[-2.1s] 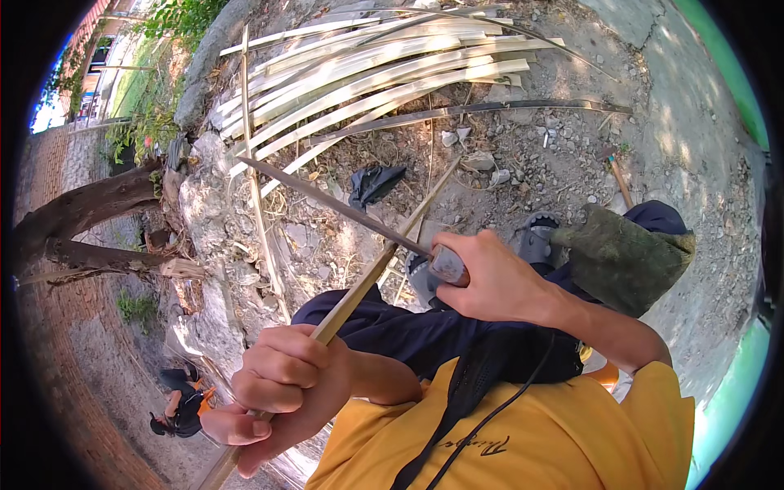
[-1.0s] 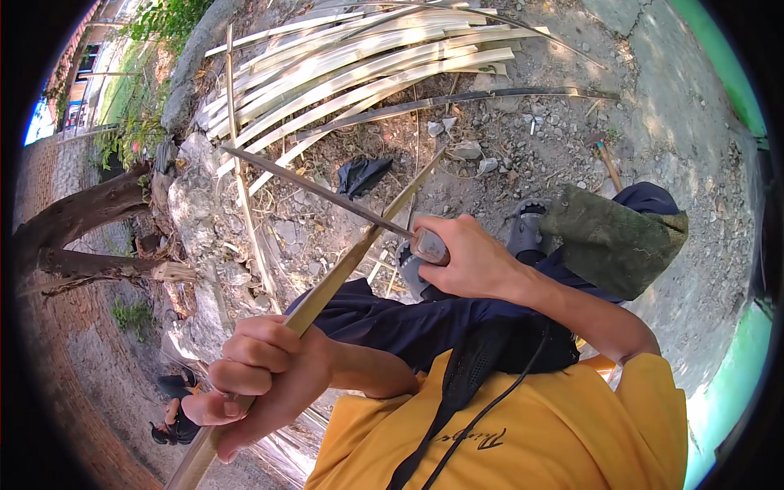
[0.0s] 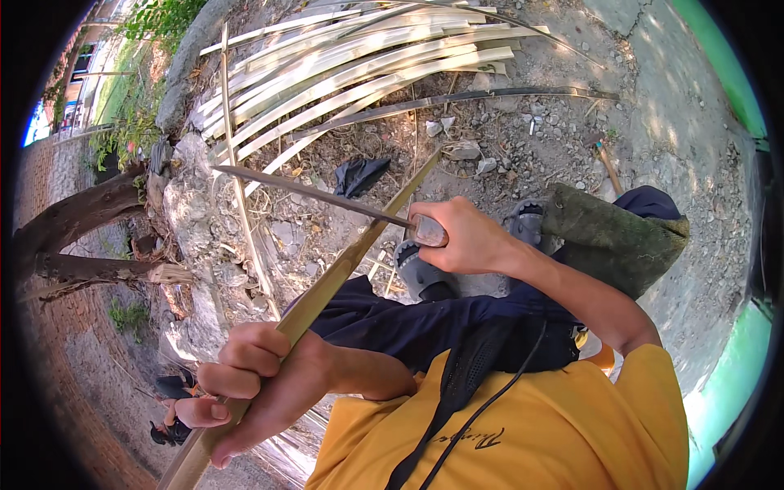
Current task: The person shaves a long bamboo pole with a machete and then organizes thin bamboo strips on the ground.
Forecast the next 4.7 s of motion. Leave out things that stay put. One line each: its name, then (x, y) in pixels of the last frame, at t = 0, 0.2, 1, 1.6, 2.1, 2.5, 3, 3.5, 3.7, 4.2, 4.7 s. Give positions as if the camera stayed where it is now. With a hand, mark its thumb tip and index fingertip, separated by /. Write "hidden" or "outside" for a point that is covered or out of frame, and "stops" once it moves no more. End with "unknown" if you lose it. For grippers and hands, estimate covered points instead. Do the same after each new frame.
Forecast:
machete with wooden handle: (343, 202) (422, 172) (401, 186) (389, 203) (371, 216) (378, 204) (373, 217) (369, 228) (365, 221) (300, 249) (320, 240)
long split bamboo pole: (338, 271) (336, 271) (327, 273) (326, 277) (322, 280) (323, 278) (320, 278) (319, 274) (308, 277) (298, 305) (321, 290)
right hand: (425, 246)/(416, 221) (451, 203)/(453, 193) (443, 234)/(439, 229) (446, 248)/(442, 249) (441, 262)/(437, 264) (440, 252)/(437, 251) (437, 258)/(433, 257) (435, 272)/(428, 271) (424, 280)/(421, 273) (421, 304)/(411, 277) (419, 293)/(414, 269)

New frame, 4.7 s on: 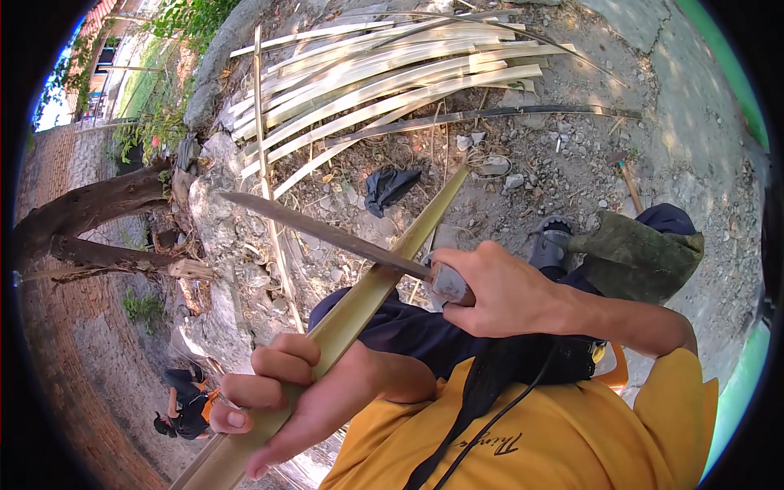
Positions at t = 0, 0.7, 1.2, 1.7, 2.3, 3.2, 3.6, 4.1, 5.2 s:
machete with wooden handle: (358, 245) (391, 213) (395, 201) (411, 190) (436, 168) (429, 167) (447, 165) (445, 168) (456, 200)
long split bamboo pole: (365, 294) (370, 297) (360, 294) (355, 292) (356, 293) (302, 312) (304, 313) (381, 302) (398, 334)
left hand: (248, 476)/(237, 398) (257, 478)/(252, 416) (233, 463)/(229, 394) (230, 457)/(227, 383) (237, 456)/(233, 392) (214, 372)/(246, 291) (288, 401)/(254, 265) (380, 429)/(331, 286) (364, 303)/(397, 319)
right hand: (452, 301)/(448, 278) (468, 265)/(465, 249) (463, 243)/(458, 231) (472, 231)/(472, 217) (485, 201)/(489, 192) (488, 182)/(493, 172) (507, 187)/(506, 175) (491, 198)/(493, 190) (502, 228)/(499, 214)

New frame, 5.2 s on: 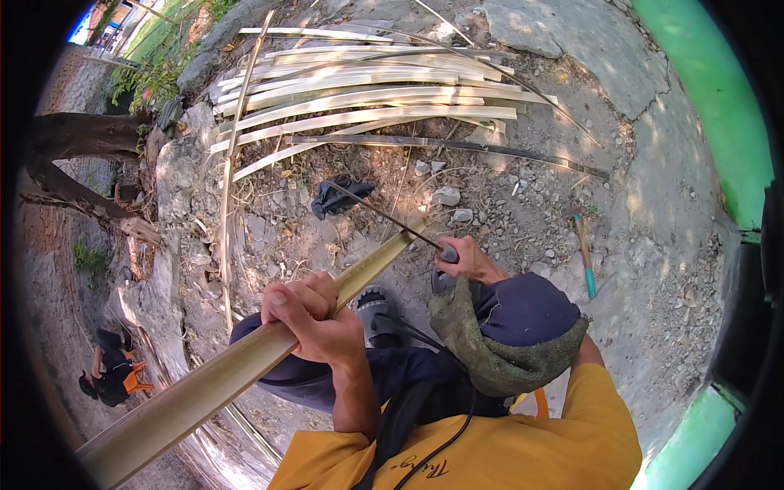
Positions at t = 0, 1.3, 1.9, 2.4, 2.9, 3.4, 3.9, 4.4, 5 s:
machete with wooden handle: (398, 223) (414, 211) (401, 219) (409, 207) (413, 220) (378, 239) (380, 234) (401, 224) (404, 226)
long split bamboo pole: (294, 325) (347, 318) (317, 298) (301, 297) (285, 277) (301, 320) (300, 317) (300, 323) (293, 322)
left hand: (266, 285)/(297, 311) (325, 308)/(328, 340) (273, 285)/(287, 313) (319, 286)/(296, 264) (261, 258)/(266, 272) (278, 322)/(278, 327) (293, 312)/(287, 317) (296, 307)/(292, 312) (299, 300)/(291, 304)
right hand: (438, 259)/(438, 245) (441, 247)/(448, 241) (428, 255)/(436, 247) (433, 246)/(438, 239) (430, 247)/(437, 243) (420, 268)/(426, 260) (419, 271)/(422, 257) (427, 269)/(432, 257) (429, 260)/(435, 252)

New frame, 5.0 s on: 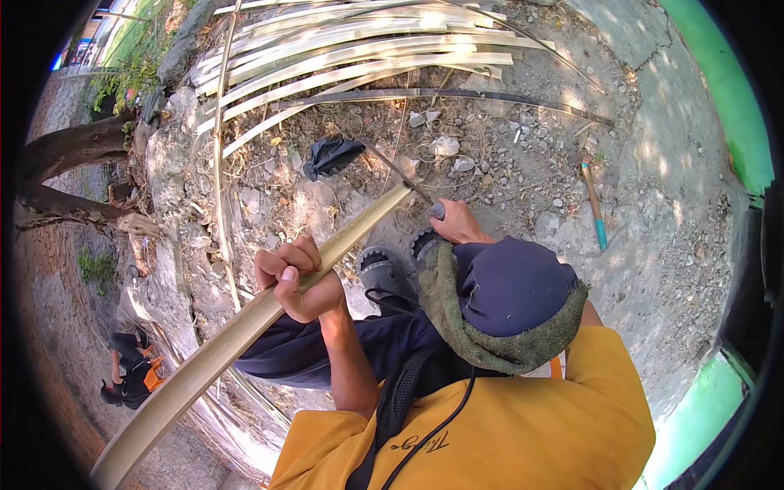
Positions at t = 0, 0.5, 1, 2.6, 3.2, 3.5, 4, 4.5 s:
machete with wooden handle: (404, 178) (399, 173) (387, 176) (447, 134) (434, 138) (416, 139) (405, 133) (442, 136)
long split bamboo pole: (287, 289) (299, 279) (290, 281) (272, 212) (284, 204) stops
left hand: (290, 264)/(284, 270) (305, 258)/(295, 265) (287, 264)/(279, 272) (253, 193)/(251, 205) (269, 188)/(263, 203) (263, 191)/(259, 206) stops
right hand: (433, 212)/(439, 202) (432, 211)/(436, 197) (423, 212)/(427, 201) (457, 185)/(462, 178) (448, 182)/(452, 170) (444, 183)/(451, 178) (440, 180)/(446, 168) (446, 178)/(454, 176)

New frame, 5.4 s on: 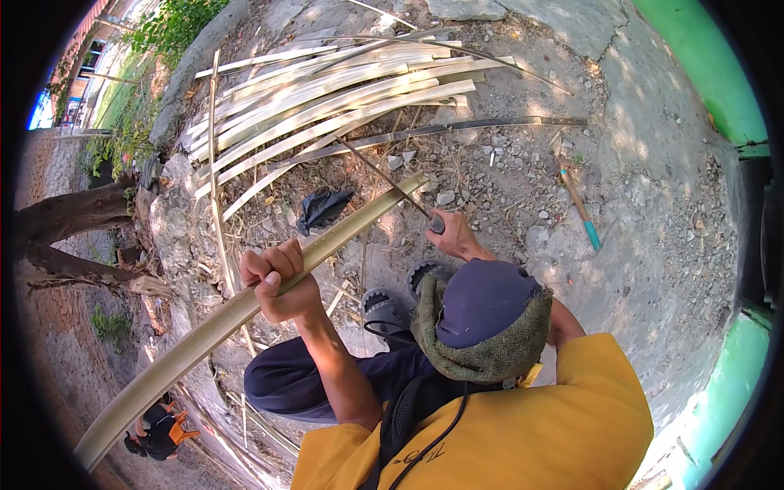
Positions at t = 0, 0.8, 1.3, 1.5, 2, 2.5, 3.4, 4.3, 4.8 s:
machete with wooden handle: (394, 186) (420, 180) (426, 178) (395, 172) (421, 177) (417, 175) (416, 163) (475, 188) (463, 179)
long split bamboo pole: (276, 281) (285, 283) (288, 278) (284, 279) (273, 291) (253, 285) (258, 296) (272, 288) (260, 290)
left hand: (273, 271)/(268, 277) (291, 280)/(278, 281) (297, 272)/(283, 276) (293, 274)/(279, 278) (276, 275)/(263, 268) (197, 292)/(219, 295) (162, 346)/(181, 350) (172, 325)/(187, 334) unknown
right hand: (430, 227)/(432, 215) (433, 206)/(440, 202) (439, 203)/(446, 199) (429, 210)/(435, 204) (437, 208)/(444, 205) (445, 214)/(451, 208) (445, 208)/(452, 202) (488, 230)/(496, 227) (479, 225)/(488, 221)

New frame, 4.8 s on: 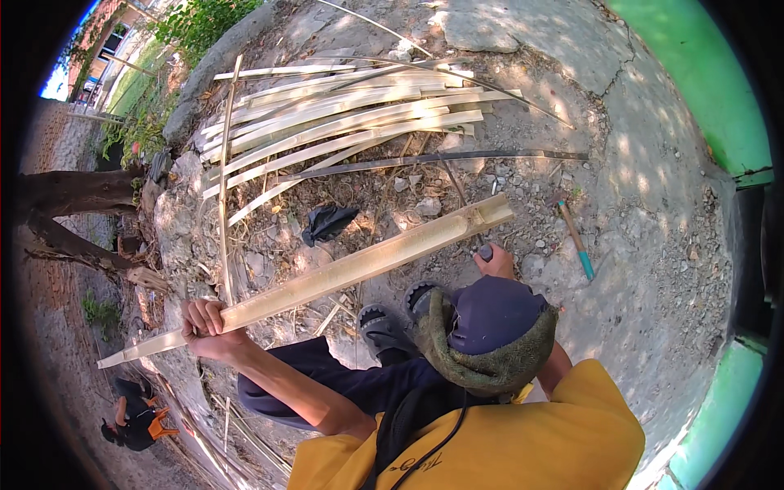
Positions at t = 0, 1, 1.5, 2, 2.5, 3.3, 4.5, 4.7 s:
machete with wooden handle: (464, 205) (471, 206) (458, 215) (449, 219) (441, 188) (458, 122) (318, 317) (319, 311)
long split bamboo pole: (263, 291) (235, 290) (245, 258) (226, 235) (234, 239) (189, 259) (318, 345) (322, 344)
right hand: (476, 250)/(485, 247) (480, 249)/(488, 244) (468, 253)/(478, 249) (467, 252)/(474, 244) (469, 236)/(474, 229) (501, 198)/(507, 194) (418, 349)/(412, 325) (409, 349)/(406, 329)

